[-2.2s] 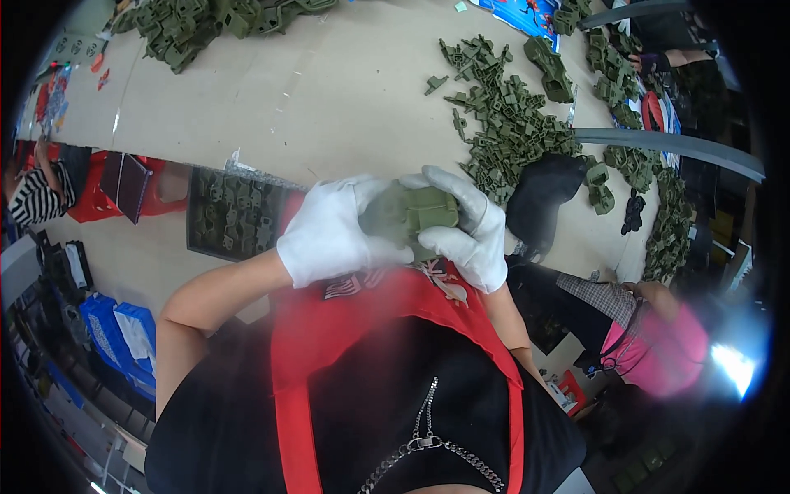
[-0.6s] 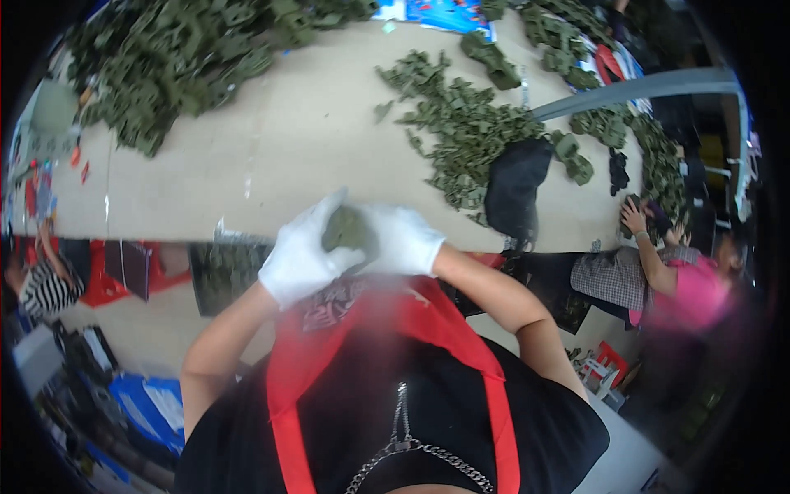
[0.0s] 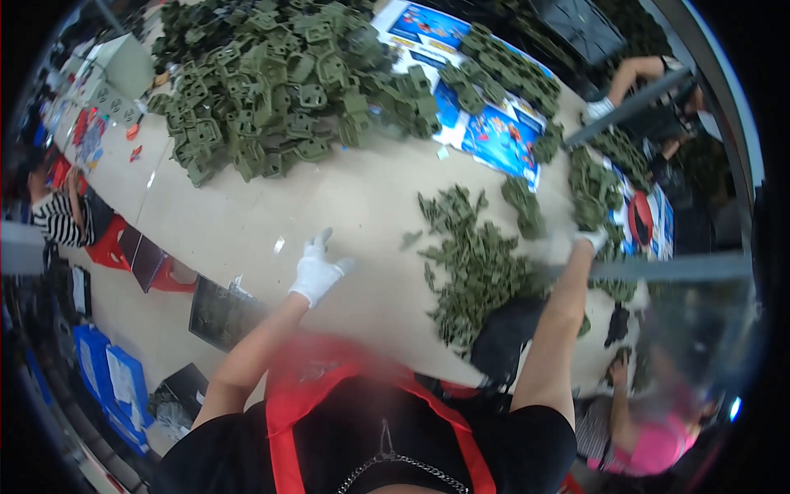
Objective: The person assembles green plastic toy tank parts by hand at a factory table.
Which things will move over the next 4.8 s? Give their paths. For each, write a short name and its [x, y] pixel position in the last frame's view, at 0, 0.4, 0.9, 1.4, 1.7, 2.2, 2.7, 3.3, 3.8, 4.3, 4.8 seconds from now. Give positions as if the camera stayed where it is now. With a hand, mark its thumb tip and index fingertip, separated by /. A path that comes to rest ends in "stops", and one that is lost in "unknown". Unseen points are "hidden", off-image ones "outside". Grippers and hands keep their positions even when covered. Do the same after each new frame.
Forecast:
green toy vehicle shell: hidden [329, 112] [346, 228] [336, 276] [309, 283] [322, 280] [331, 298] [344, 308] [348, 319] [348, 296] [322, 306]
small green plastic fitting: hidden hidden hidden hidden hidden hidden hidden [376, 299] [372, 293] [367, 274] hidden
left hand: [351, 264]/[326, 229] [348, 130]/[309, 125] [335, 266]/[324, 232] [338, 309]/[326, 280] [298, 316]/[315, 288] [321, 283]/[334, 264] [340, 303]/[339, 257] [360, 317]/[357, 276] [364, 337]/[355, 292] [364, 314]/[350, 280] [331, 289]/[340, 282]
right hand: [602, 221]/[597, 208] [531, 169]/[530, 168] [343, 270]/[368, 236] [345, 306]/[351, 278] [353, 287]/[361, 274] [376, 244]/[385, 227] [354, 321]/[348, 289] [382, 298]/[393, 290] [374, 299]/[383, 297] [375, 278]/[376, 280] [396, 195]/[402, 189]

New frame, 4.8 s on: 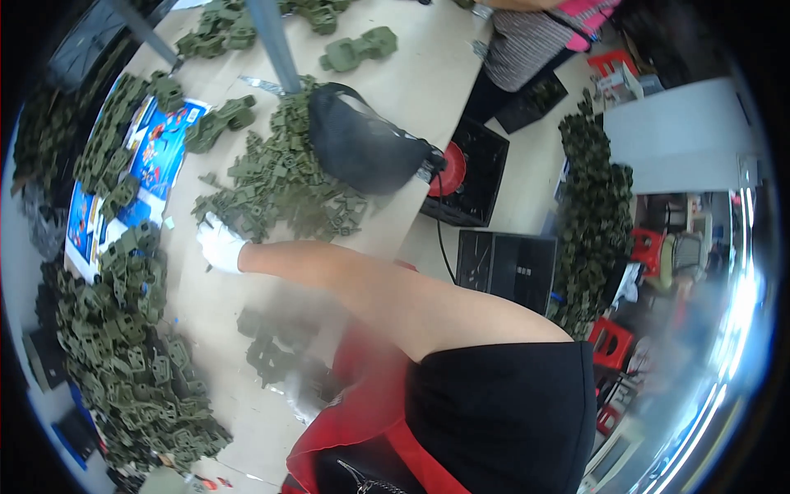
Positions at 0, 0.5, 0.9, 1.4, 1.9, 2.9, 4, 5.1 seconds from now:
green toy vehicle shell: [290, 368] [310, 355] [310, 373] [311, 372] [301, 400] [258, 413] [338, 371] [342, 370]
green toy chassis plate: [272, 326] [272, 326] [272, 326] [272, 326] [264, 323] [289, 406] [331, 369] [339, 370]
small green plastic fitting: [204, 220] [357, 342] [362, 360] [344, 357] hidden hidden hidden hidden
left hand: [270, 361]/[272, 343] [292, 355]/[294, 339] [323, 370]/[311, 356] [333, 367]/[315, 354] [289, 413]/[284, 390] [263, 416]/[246, 395] [358, 381]/[318, 365] [353, 383]/[321, 367]
right hand: [211, 256]/[207, 247] [348, 352]/[350, 342] [364, 364]/[361, 356] [350, 356]/[346, 349] [261, 329]/[257, 308] [256, 403]/[232, 392] [351, 364]/[308, 361] [348, 374]/[322, 362]

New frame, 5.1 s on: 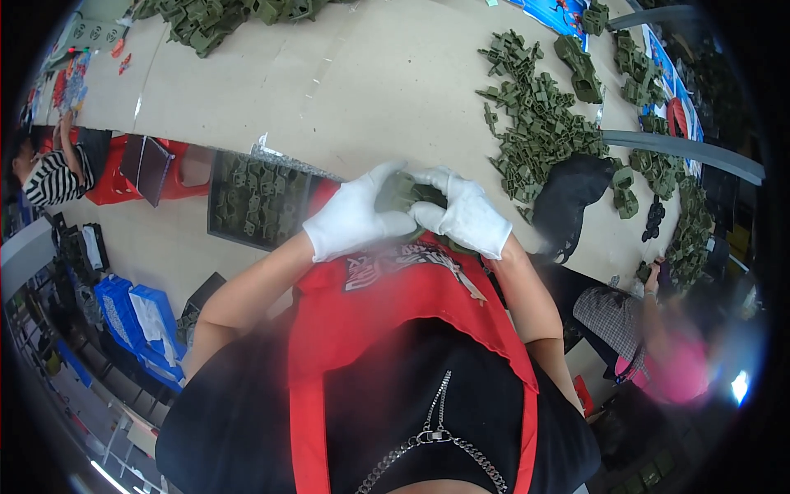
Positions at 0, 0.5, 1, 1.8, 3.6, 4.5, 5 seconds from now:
green toy vehicle shell: [413, 201] [404, 184] [593, 74] hidden hidden hidden hidden
green toy chassis plate: [416, 198] [414, 182] [597, 73] hidden hidden hidden hidden
green toy vehicle shell: hidden hidden hidden outside [398, 97] [416, 125] [423, 133]
small green plastic fitting: hidden hidden hidden hidden [489, 50] [457, 93] [464, 92]
left hand: [410, 219]/[402, 172] [413, 212]/[407, 149] [429, 91]/[401, 55] [386, 111]/[376, 103] [388, 89]/[411, 86] [436, 130]/[419, 83] [439, 134]/[426, 100]
right hand: [416, 210]/[410, 174] [400, 240]/[412, 174] [601, 72]/[596, 69] outside [479, 59]/[489, 57] [457, 99]/[456, 86] [468, 101]/[474, 100]

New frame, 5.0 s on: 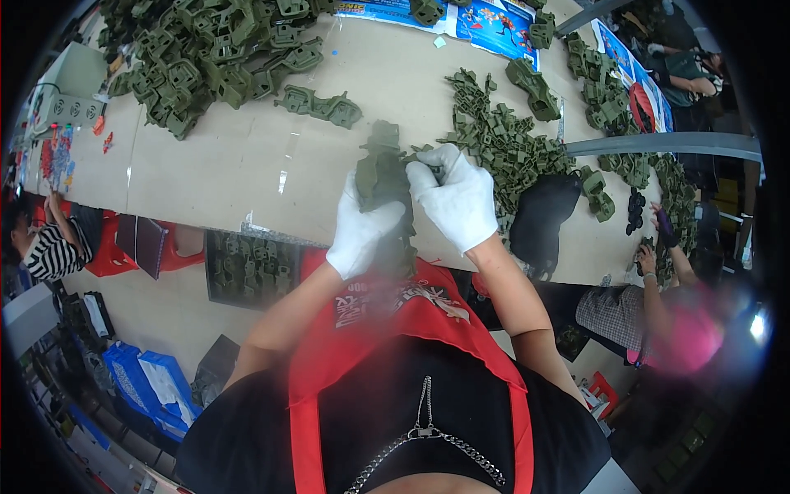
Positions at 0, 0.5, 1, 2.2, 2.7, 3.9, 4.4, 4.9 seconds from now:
green toy vehicle shell: [386, 204] [392, 203] [375, 212] [343, 213] [343, 205] [388, 246] [396, 269] [394, 264]
green toy chassis plate: [383, 142] [383, 142] [383, 142] [383, 142] [379, 209] [393, 244] [397, 269] [395, 262]
left hand: [400, 204]/[385, 171] [414, 213]/[390, 180] [377, 215]/[375, 198] [357, 225]/[349, 201] [314, 201]/[337, 184] [386, 277]/[379, 220] [398, 298]/[387, 248] [389, 293]/[383, 245]
right hand: [422, 166]/[428, 162] [411, 174]/[413, 178] [415, 160]/[422, 143] [394, 223]/[386, 220] [391, 195]/[384, 159] [400, 280]/[387, 223] [409, 297]/[412, 257] [407, 281]/[401, 240]

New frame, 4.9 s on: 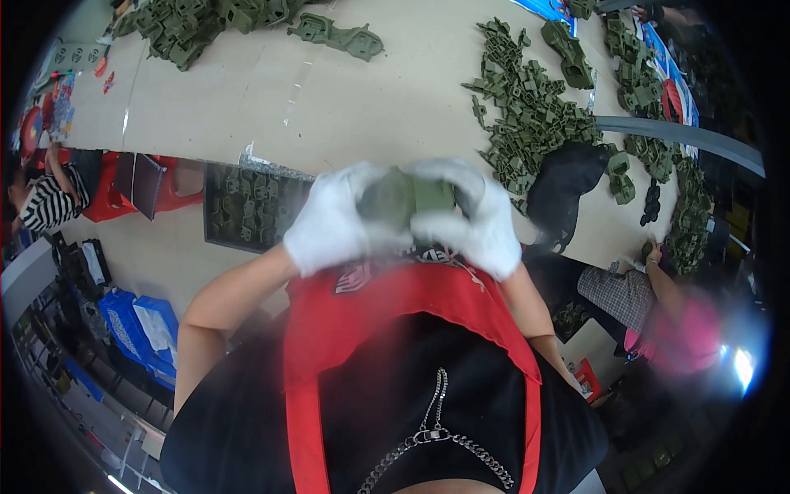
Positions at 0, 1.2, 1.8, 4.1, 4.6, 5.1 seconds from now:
green toy vehicle shell: [407, 204] [385, 194] [408, 140] hidden hidden hidden
green toy chassis plate: [410, 200] [386, 194] [406, 140] hidden hidden hidden
green toy chassis plate: [336, 36] [336, 36] [336, 36] [344, 41] [354, 69] [354, 69]
left hand: [398, 237]/[396, 182] [385, 206]/[372, 165] [417, 143]/[413, 110] [350, 49]/[329, 53] [359, 16]/outside [350, 52]/[335, 25]
right hand: [420, 225]/[418, 176] [392, 194]/[386, 179] [402, 167]/[417, 144] [687, 240]/[696, 221] [525, 118]/[519, 92] outside

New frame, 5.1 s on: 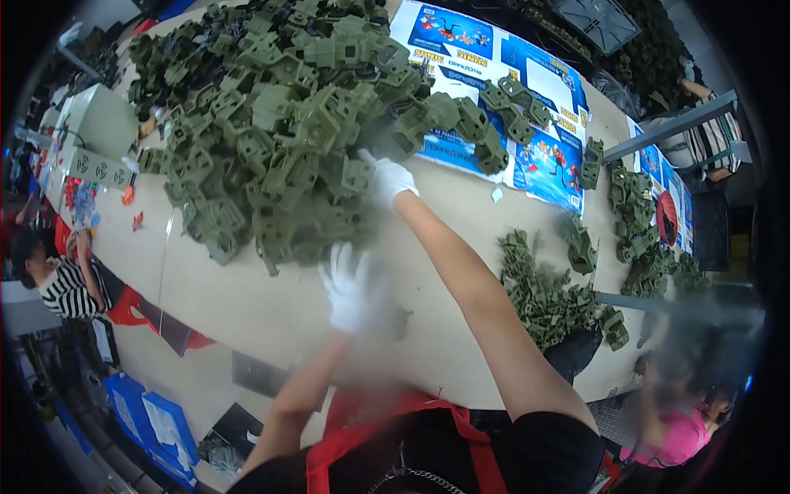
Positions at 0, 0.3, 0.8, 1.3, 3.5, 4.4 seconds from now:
green toy vehicle shell: [377, 148] [405, 196] [429, 341] [424, 352] [386, 343] [378, 387]
small green plastic fitting: hidden hidden hidden hidden [453, 360] [426, 407]
left hand: [385, 283]/[372, 256] [386, 296]/[381, 268] [421, 336]/[429, 317] [432, 338]/[433, 307] [404, 344]/[411, 339] [395, 405]/[391, 377]
right hand: [375, 175]/[366, 161] [423, 208]/[427, 211] [461, 336]/[453, 331] [510, 242]/[522, 239] [446, 361]/[451, 346] [416, 410]/[421, 398]

